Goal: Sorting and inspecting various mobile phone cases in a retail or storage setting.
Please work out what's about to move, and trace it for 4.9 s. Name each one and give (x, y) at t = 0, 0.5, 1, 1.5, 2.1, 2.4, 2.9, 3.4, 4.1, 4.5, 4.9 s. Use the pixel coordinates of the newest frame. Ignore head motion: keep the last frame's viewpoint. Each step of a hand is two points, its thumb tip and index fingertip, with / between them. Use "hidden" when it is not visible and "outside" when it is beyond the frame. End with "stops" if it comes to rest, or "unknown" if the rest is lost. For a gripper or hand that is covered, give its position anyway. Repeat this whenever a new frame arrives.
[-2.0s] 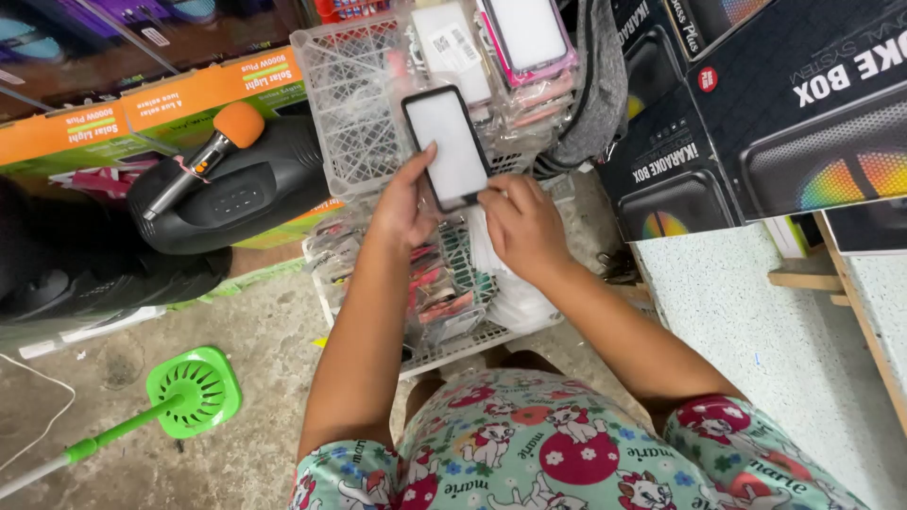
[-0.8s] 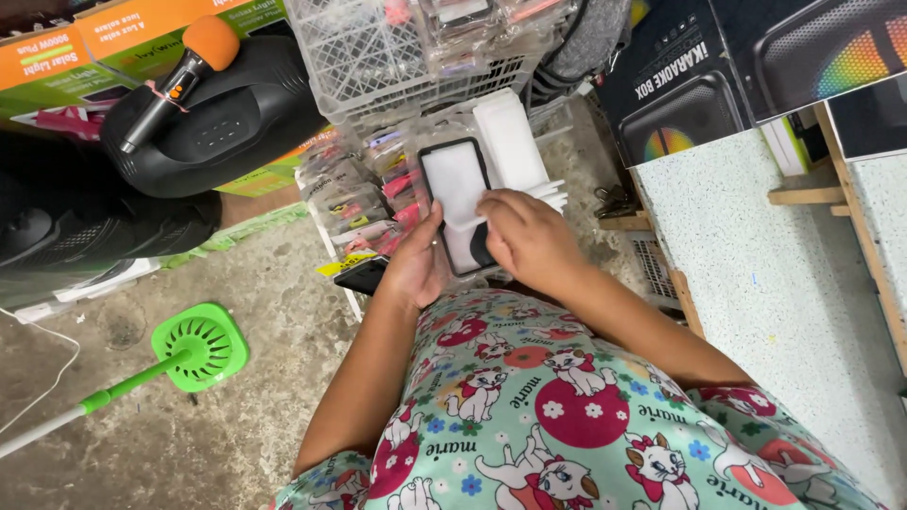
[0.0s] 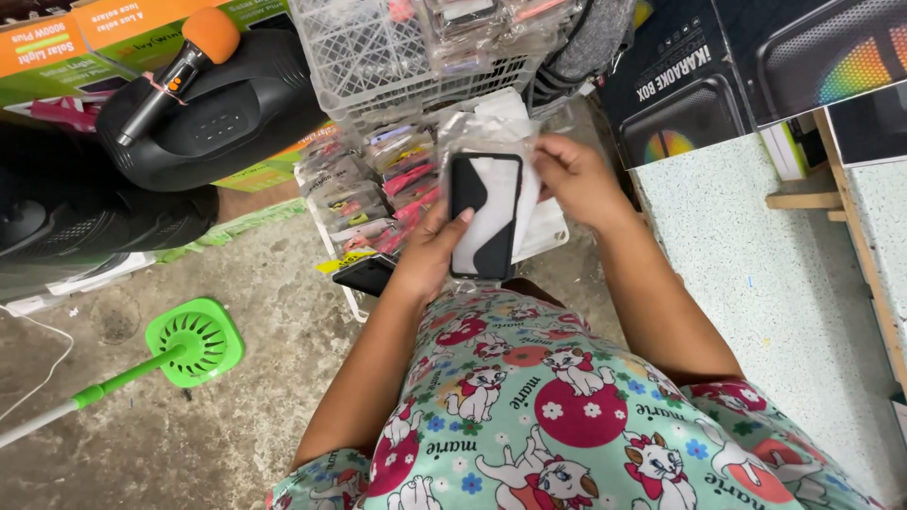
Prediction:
black and frosted phone case: (485, 215) (528, 206) (466, 158) (450, 184) (440, 179) (437, 175) (461, 172) (452, 146) stops
clear phone case with red drip design: (466, 6) (466, 6) (466, 6) (466, 6) (466, 6) (466, 6) (466, 6) (466, 6) (466, 6) outside (434, 39)
white foam insert sheet: (526, 187) (520, 150) (520, 150) (520, 150) (520, 150) (520, 150) (520, 150) (520, 150) (520, 150) (520, 150) hidden
left hand: (468, 216)/(473, 194) (511, 214)/(505, 195) (472, 188)/(440, 178) (431, 192)/(455, 178) (436, 181)/(462, 167) (439, 178)/(470, 166) (450, 177)/(473, 171) (412, 111)/(424, 105) (396, 56)/(409, 53) (404, 30)/(430, 38) (423, 100)/(426, 85)
right hand: (533, 159)/(518, 148) (557, 205)/(548, 174) (497, 157)/(481, 140) (473, 191)/(469, 184) (456, 195)/(456, 191) (462, 191)/(456, 176) (470, 191)/(461, 153) (476, 97)/(467, 76) (468, 53)/(462, 50) (462, 79)/(452, 67) (445, 139)/(451, 111)

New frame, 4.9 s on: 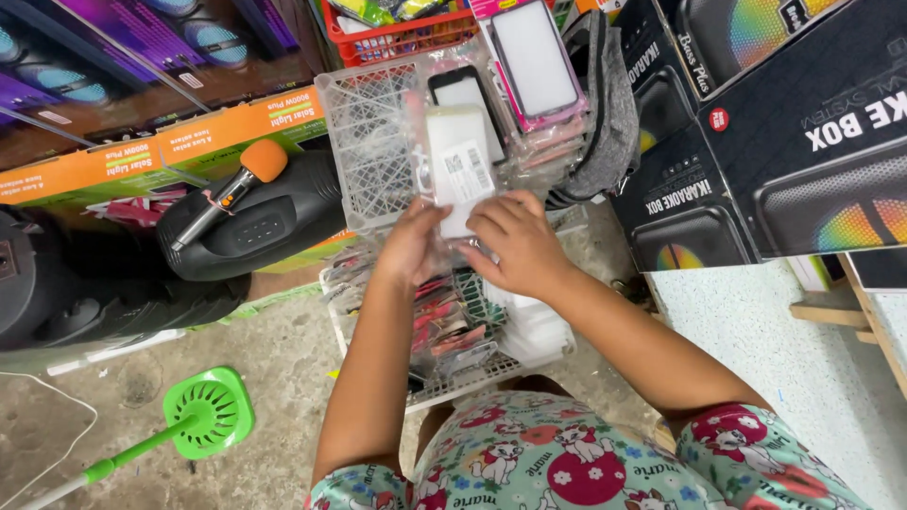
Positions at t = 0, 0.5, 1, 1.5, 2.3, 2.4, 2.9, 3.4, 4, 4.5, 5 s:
clear phone case with red drip design: (461, 173) (467, 302) (460, 347) (457, 344) (453, 351) (468, 333) (476, 333) (495, 333) (475, 283) stops
white foam insert sheet: (461, 176) (466, 308) (461, 353) (447, 380) (505, 307) (511, 303) (521, 298) stops
left hand: (446, 209)/(449, 194) (465, 307)/(463, 259) (454, 309)/(461, 284) (441, 310)/(461, 301) (455, 303)/(458, 279) (465, 302)/(469, 280) (471, 301)/(466, 277) (494, 307)/(492, 294) (479, 288)/(457, 275) (441, 282)/(476, 266) (455, 279)/(490, 264)
right hand: (466, 251)/(473, 227) (468, 268)/(476, 213) (468, 298)/(478, 239) (468, 298)/(469, 262) (507, 255)/(511, 231) (501, 261)/(498, 235) (500, 267)/(492, 245) (533, 284)/(533, 264) (509, 257)/(495, 244) (492, 284)/(481, 273) (485, 288)/(480, 280)

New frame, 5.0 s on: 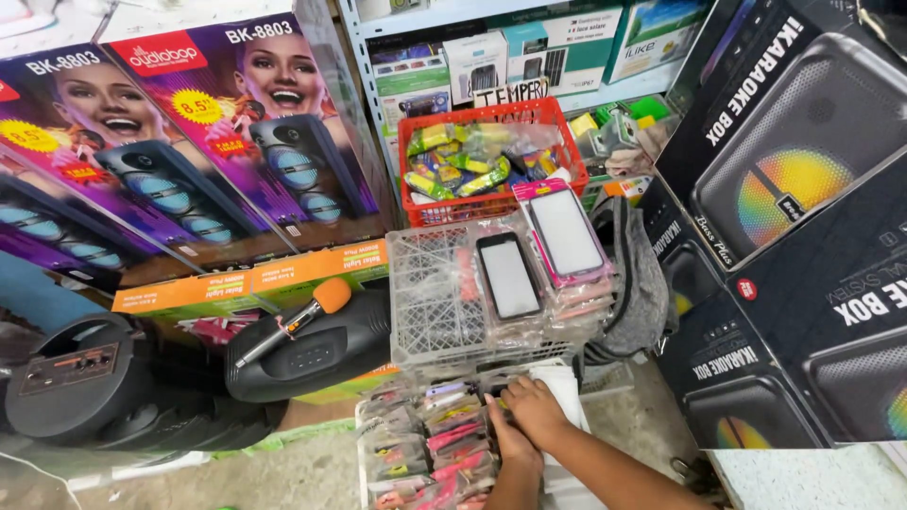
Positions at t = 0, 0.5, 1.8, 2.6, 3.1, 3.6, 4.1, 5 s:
solid black phone case: (507, 276) (507, 276) (491, 277) (494, 301) (506, 345) (507, 394) (471, 412) (522, 423)
white foam insert sheet: (507, 279) (507, 279) (490, 280) (495, 306) (504, 352) (510, 414) (571, 386) (556, 402)
left hand: (485, 397)/(519, 386) (487, 387)/(519, 378) (472, 302)/(498, 313) (494, 315)/(496, 302) (505, 369)/(502, 349) (488, 404)/(495, 392) (468, 424)/(470, 407) (502, 432)/(488, 412)
right hand: (513, 409)/(509, 400) (518, 407)/(508, 377) (517, 323)/(509, 311) (507, 370)/(511, 348) (511, 362)/(511, 309) (519, 384)/(524, 359) (582, 353)/(593, 336) (530, 396)/(535, 368)

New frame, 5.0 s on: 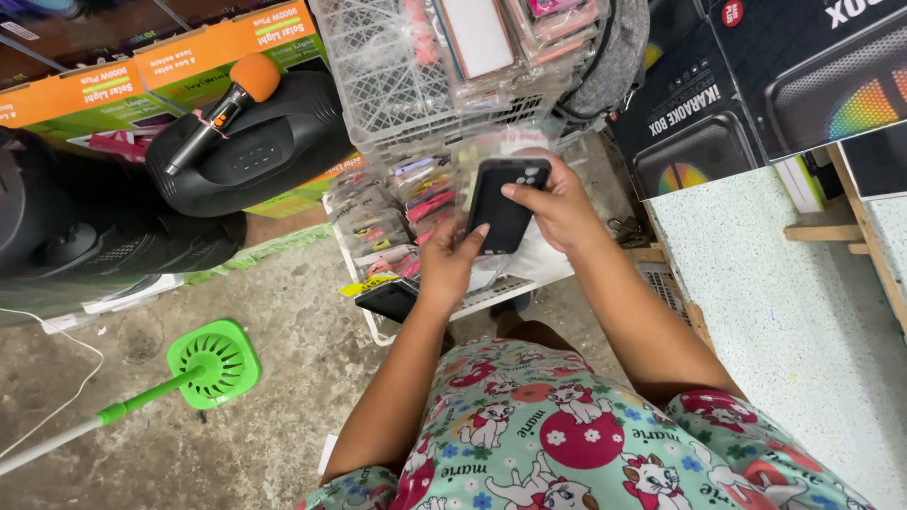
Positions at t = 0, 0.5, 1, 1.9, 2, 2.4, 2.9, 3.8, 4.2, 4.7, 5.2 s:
solid black phone case: (505, 204) (505, 216) (493, 236) (478, 228) (477, 228) (471, 217) (468, 200) (459, 161) stops
pink phone case: (476, 31) (476, 31) (476, 31) (476, 31) (476, 31) (476, 31) (476, 31) (471, 85) (479, 99) (472, 162) (470, 200)
white foam insert sheet: (476, 31) (476, 31) (476, 31) (476, 31) (476, 31) (476, 31) (476, 31) (470, 88) (476, 104) (471, 167) (472, 210)
left hand: (481, 229)/(466, 213) (485, 230)/(453, 218) (459, 228)/(490, 224) (441, 229)/(471, 214) (447, 225)/(476, 212) (458, 211)/(481, 205) (455, 166)/(472, 167) (444, 148)/(466, 157) (429, 124)/(472, 131) (447, 152)/(463, 144) (452, 192)/(469, 176)
right hand: (510, 190)/(515, 160) (530, 211)/(526, 196) (508, 230)/(502, 222) (488, 231)/(481, 222) (487, 226)/(481, 215) (486, 224)/(476, 186) (493, 139)/(489, 127) (491, 156)/(489, 150) (486, 175)/(486, 150) (491, 240)/(492, 222) (479, 223)/(485, 170)

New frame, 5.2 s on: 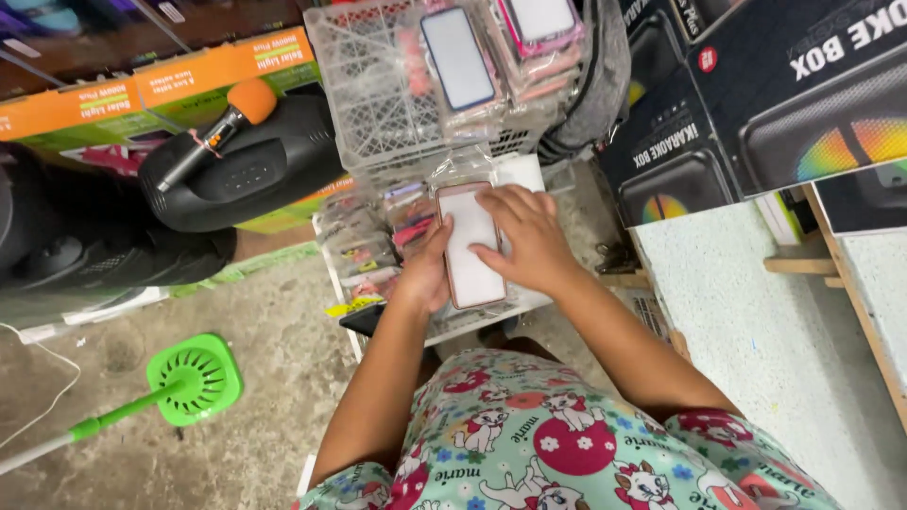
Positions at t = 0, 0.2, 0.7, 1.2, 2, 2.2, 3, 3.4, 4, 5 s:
pink phone case: (471, 245) (469, 261) (461, 269) (467, 257) (488, 251) (513, 229) (460, 228) (447, 225) (454, 209) (469, 252)
white foam insert sheet: (471, 246) (470, 262) (480, 264) (522, 218) (508, 173) stops
left hand: (448, 218)/(464, 201) (445, 229)/(465, 222) (443, 240)/(470, 234) (452, 236)/(460, 221) (481, 238)/(478, 218) (501, 234)/(494, 210) (437, 226)/(467, 223) (419, 228)/(459, 209) (421, 220)/(461, 211) (429, 151)/(449, 157)
right hand: (475, 251)/(481, 199) (469, 259)/(476, 204) (485, 232)/(485, 207) (537, 187)/(538, 166) (503, 228)/(501, 205) (533, 233)/(527, 213) (481, 225)/(470, 219) (469, 229)/(464, 219) (466, 219)/(453, 179) (475, 154)/(468, 145)

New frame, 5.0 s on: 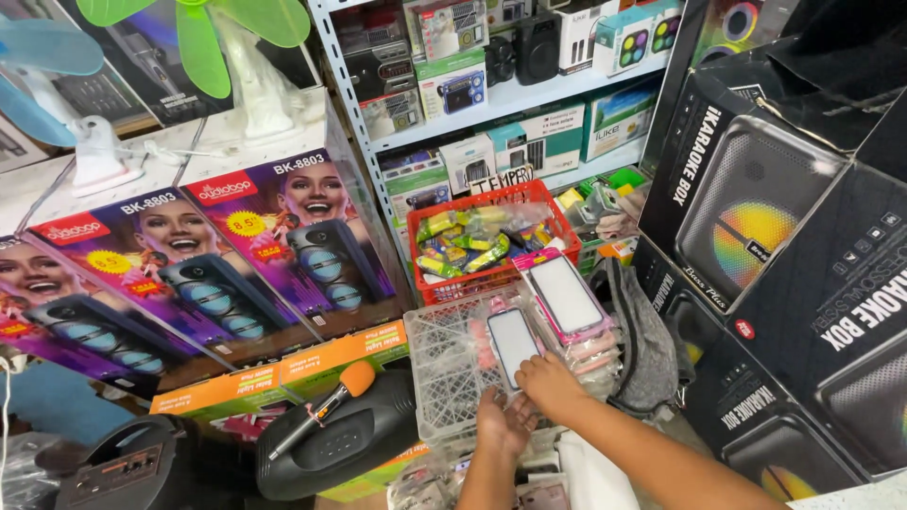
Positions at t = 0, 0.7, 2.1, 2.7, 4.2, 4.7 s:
blue phone case: (514, 347) (512, 354) (510, 445) (513, 448) (518, 445) (516, 441)
white foam insert sheet: (514, 347) (512, 354) (510, 445) (512, 448) (512, 424) (594, 403)
left hand: (493, 386)/(511, 390) (498, 384)/(510, 391) (499, 440)/(519, 431) (500, 440)/(523, 437) (500, 442)/(526, 435) (501, 438)/(513, 428)
right hand: (534, 390)/(527, 383) (532, 396)/(521, 382) (542, 502)/(530, 460) outside/(528, 459) (552, 461)/(542, 438) (630, 383)/(634, 359)

